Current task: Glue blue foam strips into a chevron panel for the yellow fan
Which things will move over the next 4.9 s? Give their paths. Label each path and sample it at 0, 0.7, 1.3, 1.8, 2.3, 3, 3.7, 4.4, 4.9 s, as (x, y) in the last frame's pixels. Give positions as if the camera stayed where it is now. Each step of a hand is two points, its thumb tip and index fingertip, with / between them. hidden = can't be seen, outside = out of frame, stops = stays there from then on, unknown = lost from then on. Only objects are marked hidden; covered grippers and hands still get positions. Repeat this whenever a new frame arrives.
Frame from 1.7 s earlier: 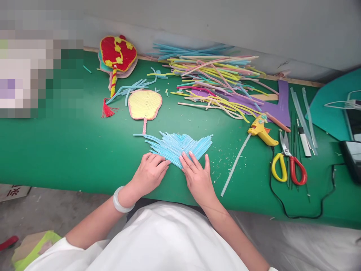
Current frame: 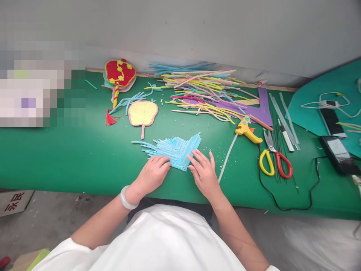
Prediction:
blue chevron panel: (177, 151) (182, 150) (180, 141) (179, 142) stops
yellow hot glue gun: (245, 129) (245, 129) (244, 126) (263, 138) (211, 164) (195, 175) (192, 173) (195, 172) (198, 170)
left hand: (168, 168)/(172, 166) (174, 160)/(181, 159) (175, 152)/(181, 149) (171, 160)/(175, 157) (166, 167)/(170, 164) (166, 169)/(172, 167) stops
right hand: (191, 167)/(187, 157) (193, 167)/(193, 155) (245, 136)/(253, 127) (250, 143)/(250, 144) (203, 168)/(199, 168) (188, 180)/(186, 185) (186, 178)/(186, 189) (188, 176)/(189, 188) (191, 174)/(193, 187)

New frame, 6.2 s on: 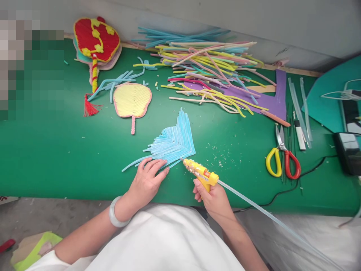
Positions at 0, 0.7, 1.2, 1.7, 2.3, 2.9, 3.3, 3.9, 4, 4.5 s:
yellow hot glue gun: (202, 173) (204, 172) (200, 174) (196, 176) (199, 174) (213, 171) (208, 172) (212, 171) (213, 171) (252, 142)
right hand: (194, 178)/(195, 191) (196, 177)/(196, 190) (193, 180)/(194, 192) (189, 182)/(191, 194) (191, 181)/(193, 192) (205, 175)/(205, 188) (201, 176)/(203, 190) (204, 175)/(205, 188) (205, 175)/(206, 188) (245, 141)/(238, 151)

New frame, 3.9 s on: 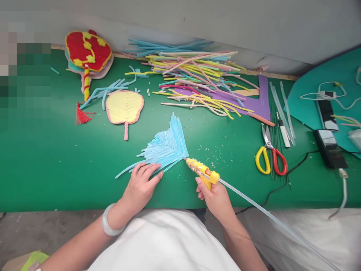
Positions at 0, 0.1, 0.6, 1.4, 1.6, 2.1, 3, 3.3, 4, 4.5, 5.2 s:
yellow hot glue gun: (204, 172) (205, 172) (239, 142) (254, 123) (254, 121) (258, 125) stops
left hand: (155, 176)/(162, 174) (154, 176)/(162, 174) (155, 175)/(162, 175) (156, 175)/(163, 174) (155, 175)/(163, 175) (156, 173)/(161, 171) (158, 170)/(162, 167) (162, 166)/(166, 163) (162, 166)/(166, 164) (146, 165)/(152, 161) (140, 162)/(141, 173)
right hand: (197, 177)/(198, 190) (197, 176)/(199, 190) (233, 142)/(229, 151) (254, 133)/(258, 121) (262, 132)/(260, 121) (189, 157)/(182, 152) (179, 163)/(175, 162) (179, 163)/(176, 161) (180, 162)/(178, 160) (214, 150)/(206, 150) (219, 150)/(212, 159)

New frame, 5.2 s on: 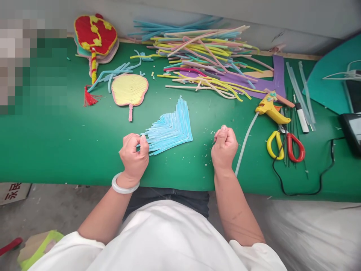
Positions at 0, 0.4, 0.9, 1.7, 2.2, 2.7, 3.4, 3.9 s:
left hand: (142, 137)/(143, 149) (139, 137)/(143, 141) (152, 141)/(149, 132) (143, 139)/(138, 141) (141, 137)/(142, 138) (150, 140)/(149, 133) (170, 139)/(160, 120) (161, 126)/(164, 119)
right hand: (225, 127)/(217, 138) (227, 125)/(222, 129) (230, 125)/(221, 135) (223, 126)/(223, 132) (229, 126)/(222, 139) (219, 127)/(219, 132) (213, 131)/(216, 130) (199, 142)/(195, 136)

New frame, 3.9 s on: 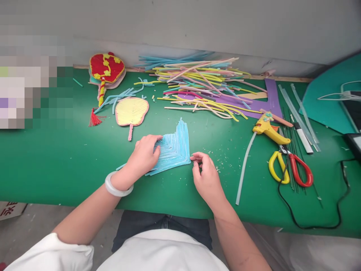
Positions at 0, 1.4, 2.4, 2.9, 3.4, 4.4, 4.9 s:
blue chevron panel: (172, 149) (182, 156) (183, 157) (182, 157) (183, 155) (179, 158) (180, 157)
left hand: (158, 146)/(162, 139) (166, 152)/(172, 136) (173, 167)/(179, 146) (170, 161)/(175, 141) (166, 157)/(171, 141) (159, 144)/(163, 137) (106, 91)/(107, 94)
right hand: (196, 164)/(193, 157) (211, 173)/(211, 179) (185, 170)/(190, 148) (185, 172)/(190, 151) (177, 183)/(176, 168) (212, 169)/(212, 168) (216, 165)/(223, 159)

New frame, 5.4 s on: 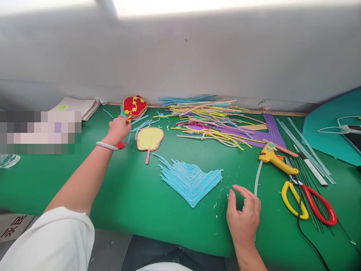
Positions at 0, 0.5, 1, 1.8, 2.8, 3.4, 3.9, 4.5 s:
single light blue strip: hidden (182, 180) (204, 218) (195, 214) (194, 210) (194, 210) (190, 212) (189, 225)
left hand: (135, 122)/(133, 117) (183, 185)/(180, 185) (195, 217)/(197, 223) (191, 213)/(194, 213) (190, 211)/(194, 214) (195, 209)/(191, 214) (192, 209)/(187, 216) (194, 224)/(186, 231)
right hand: (232, 193)/(233, 187) (222, 209)/(218, 206) (221, 206)/(212, 205) (211, 205)/(210, 215) (208, 206)/(206, 213) (208, 208)/(204, 211) (200, 207)/(198, 214) (189, 208)/(192, 217)

